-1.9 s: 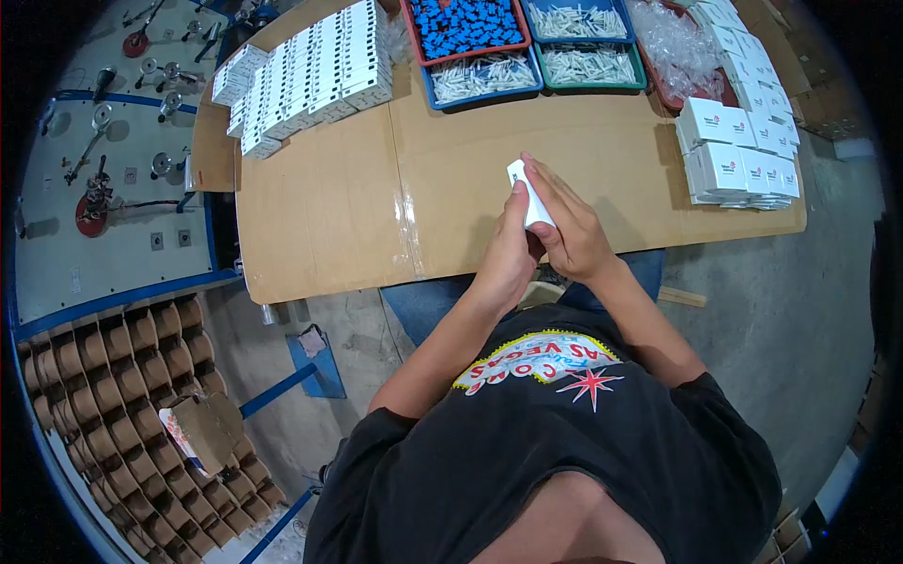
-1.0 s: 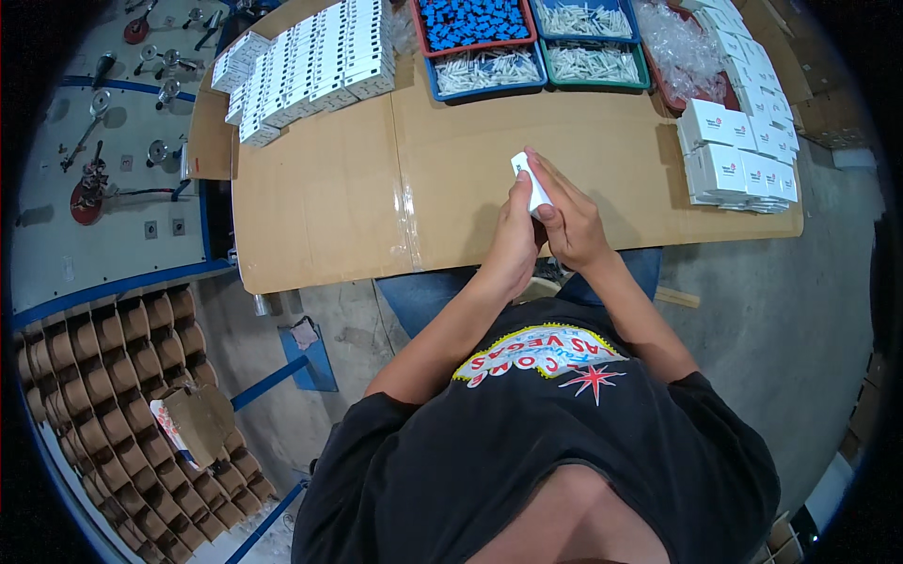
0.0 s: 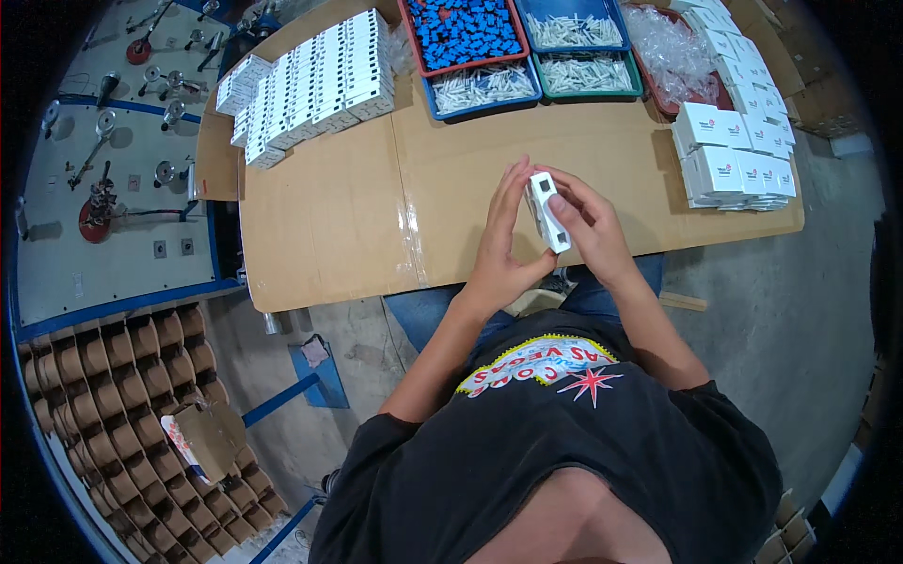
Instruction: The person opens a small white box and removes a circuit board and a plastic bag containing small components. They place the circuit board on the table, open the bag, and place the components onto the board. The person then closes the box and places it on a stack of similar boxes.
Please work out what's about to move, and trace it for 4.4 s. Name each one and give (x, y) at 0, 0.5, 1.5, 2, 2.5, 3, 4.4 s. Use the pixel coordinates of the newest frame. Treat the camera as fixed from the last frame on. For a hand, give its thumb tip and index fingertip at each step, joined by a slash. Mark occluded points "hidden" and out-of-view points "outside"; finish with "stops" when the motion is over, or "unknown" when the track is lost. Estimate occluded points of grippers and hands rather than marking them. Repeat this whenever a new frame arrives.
white square base with circuit board: (545, 213) (514, 219) (492, 218) (496, 224) (504, 245) (503, 220) (505, 206)
white square cover: (556, 210) (527, 213) (502, 213) (506, 219) (517, 235) (525, 220) (519, 205)
left hand: (548, 252)/(527, 167) (520, 212)/(520, 191) (517, 267)/(468, 165) (508, 247)/(484, 182) (510, 280)/(487, 195) (477, 201)/(520, 193) (540, 234)/(474, 169)
right hand: (551, 202)/(540, 174) (531, 251)/(519, 182) (493, 197)/(481, 174) (509, 205)/(480, 219) (524, 224)/(489, 221) (524, 254)/(512, 180) (544, 226)/(517, 195)

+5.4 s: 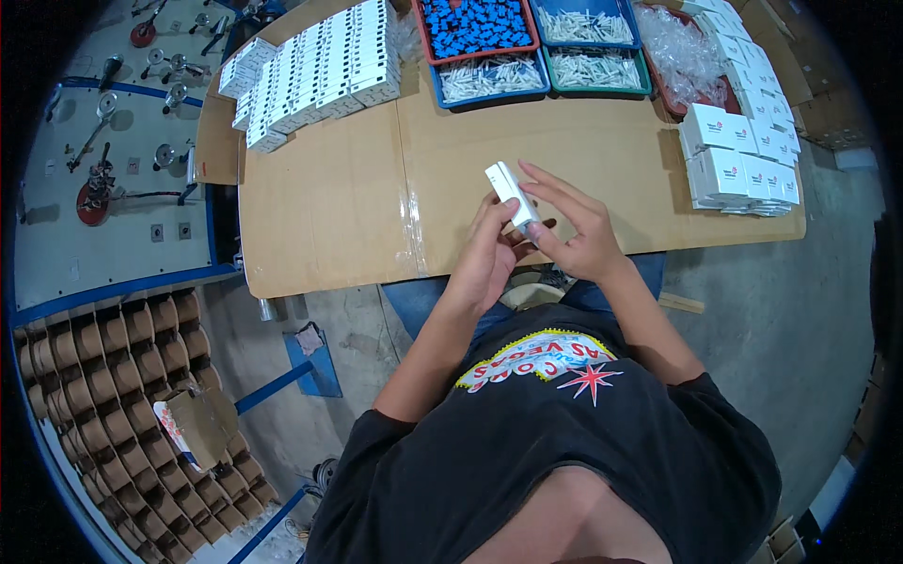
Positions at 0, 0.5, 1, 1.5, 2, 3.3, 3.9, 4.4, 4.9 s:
white square base with circuit board: (509, 199) (495, 194) (494, 197) (490, 194) (528, 210) (501, 205) (509, 203) (513, 208) (499, 201)
white square cover: (519, 195) (505, 187) (503, 189) (500, 187) (541, 205) (515, 202) (518, 197) (531, 190) (532, 179)
left hand: (503, 196)/(526, 191) (498, 193)/(512, 180) (500, 192)/(509, 180) (494, 191)/(503, 177) (555, 247)/(492, 161) (505, 200)/(503, 178) (520, 204)/(505, 175) (519, 209)/(505, 181) (490, 193)/(487, 166)
right hand: (536, 223)/(531, 181) (524, 222)/(516, 186) (528, 219)/(517, 187) (527, 220)/(511, 187) (534, 193)/(516, 175) (514, 229)/(508, 179) (529, 218)/(518, 176) (547, 206)/(534, 172) (553, 185)/(537, 162)

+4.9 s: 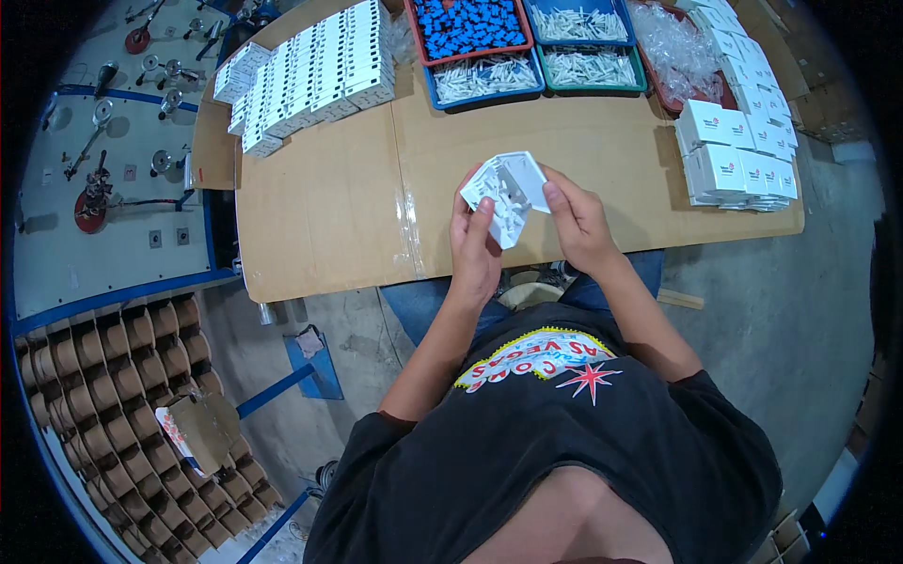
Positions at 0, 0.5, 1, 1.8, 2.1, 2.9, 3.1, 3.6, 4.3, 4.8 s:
white square base with circuit board: (494, 203) (475, 201) (483, 186) stops
white square cover: (526, 180) (552, 186) (564, 177) stops
small clear plastic bag: hidden hidden hidden hidden hidden hidden hidden hidden (673, 16) (707, 4)
left hand: (484, 195)/(481, 167) (474, 194)/(449, 189) (510, 212)/(455, 178) (510, 211)/(453, 178) (509, 212)/(456, 182) (505, 214)/(455, 184) (503, 214)/(458, 183) (501, 221)/(457, 186) (502, 228)/(456, 193) (503, 220)/(456, 185)
right hand: (548, 185)/(532, 163) (571, 181)/(571, 173) (557, 201)/(555, 180) (569, 206)/(566, 186) (568, 206)/(565, 186) (563, 210)/(573, 182) (565, 208)/(578, 178) (692, 23)/(691, 20) (674, 3)/(681, 25) outside

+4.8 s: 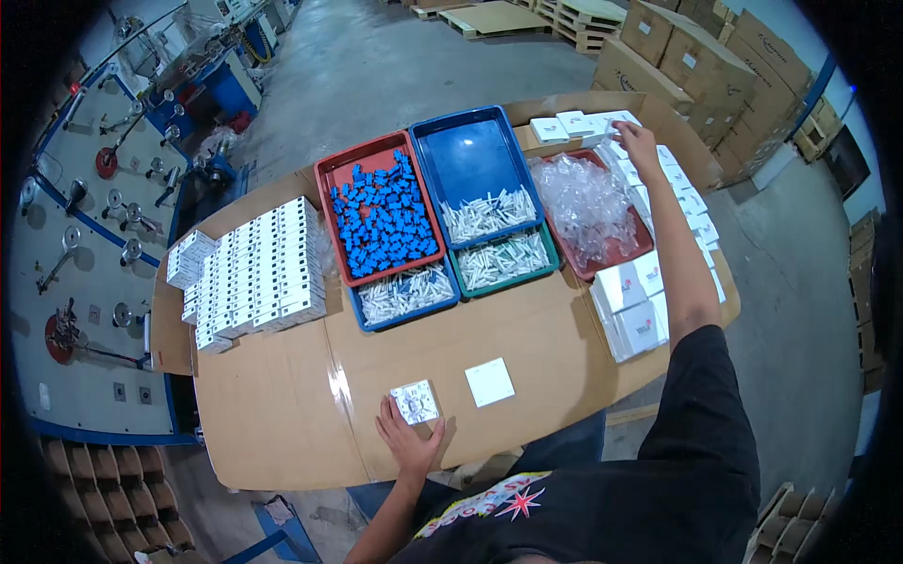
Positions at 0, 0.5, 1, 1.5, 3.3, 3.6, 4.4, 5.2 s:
small clear plastic bag: (611, 137) (502, 360) (437, 404) (439, 414) (429, 421) (431, 423) (441, 423) (445, 429)
left hand: (440, 422)/(392, 398) (477, 389)/(469, 373) (411, 396)/(419, 396) (395, 412)/(398, 409) (424, 415)/(429, 408) (425, 420)/(430, 411) (416, 416)/(440, 412) (453, 436)/(444, 417)
right hand: (617, 126)/(611, 123) (506, 364)/(499, 343) (470, 412)/(466, 395) (455, 418)/(452, 418) (453, 423)/(453, 415) (456, 422)/(449, 417) (455, 423)/(451, 422) (453, 429)/(451, 424)

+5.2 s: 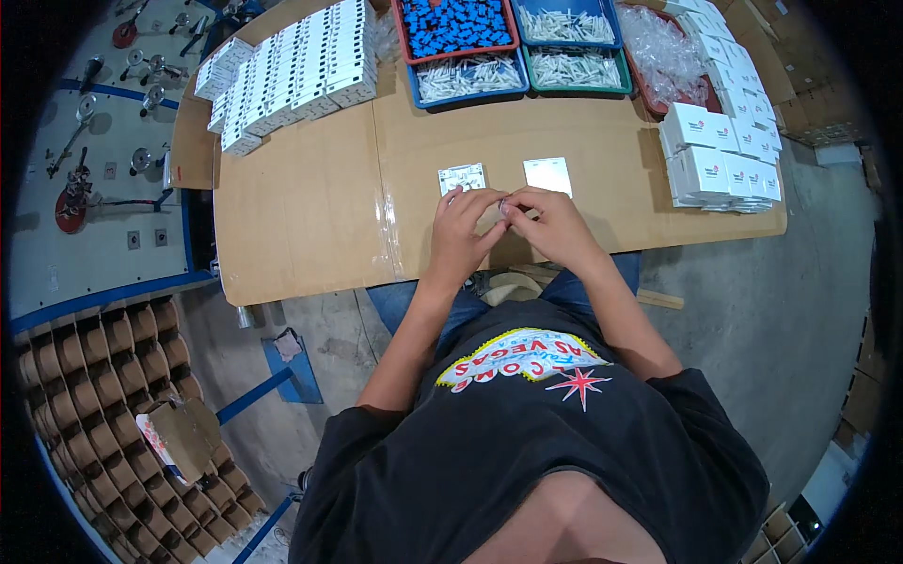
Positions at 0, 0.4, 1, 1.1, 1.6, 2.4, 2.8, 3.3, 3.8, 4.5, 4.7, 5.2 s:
small clear plastic bag: (498, 210) (489, 207) (470, 219) (472, 222) (479, 229) (489, 228) (490, 229) (492, 228) (485, 225) (475, 213) stops
small white wall plug: hidden hidden hidden hidden hidden hidden hidden hidden (487, 63) (475, 203) (466, 211) hidden
left hand: (504, 223)/(500, 195) (498, 217)/(484, 187) (477, 221)/(470, 205) (481, 224)/(473, 208) (492, 231)/(478, 212) (498, 231)/(483, 215) (499, 230)/(484, 215) (500, 229)/(485, 214) (493, 227)/(477, 209) (485, 223)/(465, 201) (480, 222)/(461, 200) (486, 215)/(488, 204)
right hand: (509, 209)/(505, 207) (535, 186)/(517, 181) (561, 162)/(558, 164) (572, 139)/(569, 139) (543, 71)/(538, 65) (486, 75)/(479, 75) (486, 87)/(477, 88) (476, 94)/(471, 92) (480, 64)/(482, 62) (485, 210)/(485, 204) (473, 212)/(472, 206) (503, 183)/(503, 179)

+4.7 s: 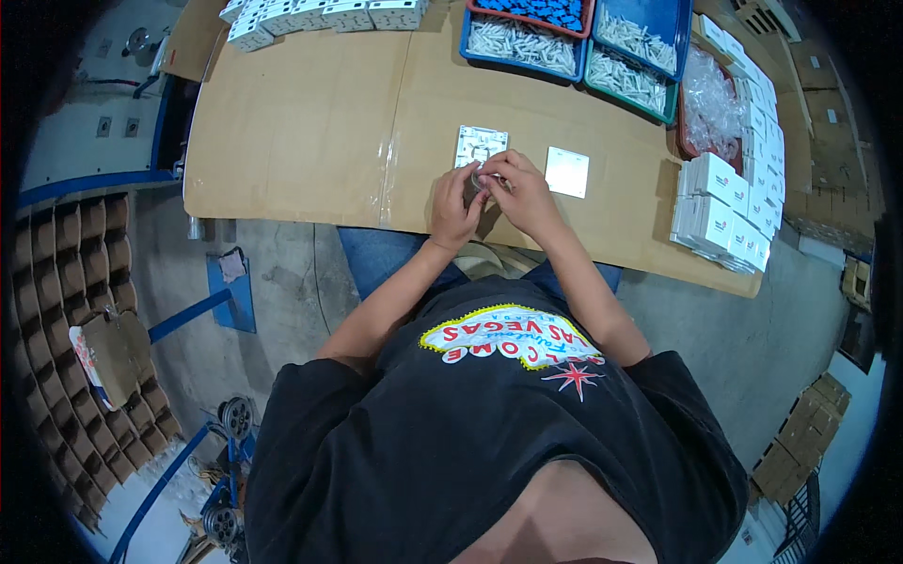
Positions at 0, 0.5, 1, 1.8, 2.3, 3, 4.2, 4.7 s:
small clear plastic bag: (478, 183) (487, 180) (500, 209) (499, 214) (500, 212) (505, 200) (500, 206) (499, 207)
small white wall plug: hidden hidden hidden (617, 78) (628, 100) (515, 191) hidden hidden
white square box with logo: (715, 176) (715, 176) (715, 176) (663, 158) (629, 168) (645, 180) stops
white square box with patterned back: hidden hidden hidden (677, 165) (661, 166) (639, 140) stops
left hand: (486, 191)/(476, 163) (499, 187)/(502, 176) (492, 192)/(510, 208) (496, 195)/(516, 214) (499, 188)/(521, 209) (497, 177)/(523, 200) (497, 184)/(523, 208) (497, 187)/(521, 210)
right hand: (487, 180)/(488, 173) (525, 160)/(525, 157) (598, 127)/(599, 126) (616, 77)/(618, 76) (622, 100)/(625, 95) (526, 189)/(523, 181) (633, 49)/(634, 49) (629, 43)/(630, 44)

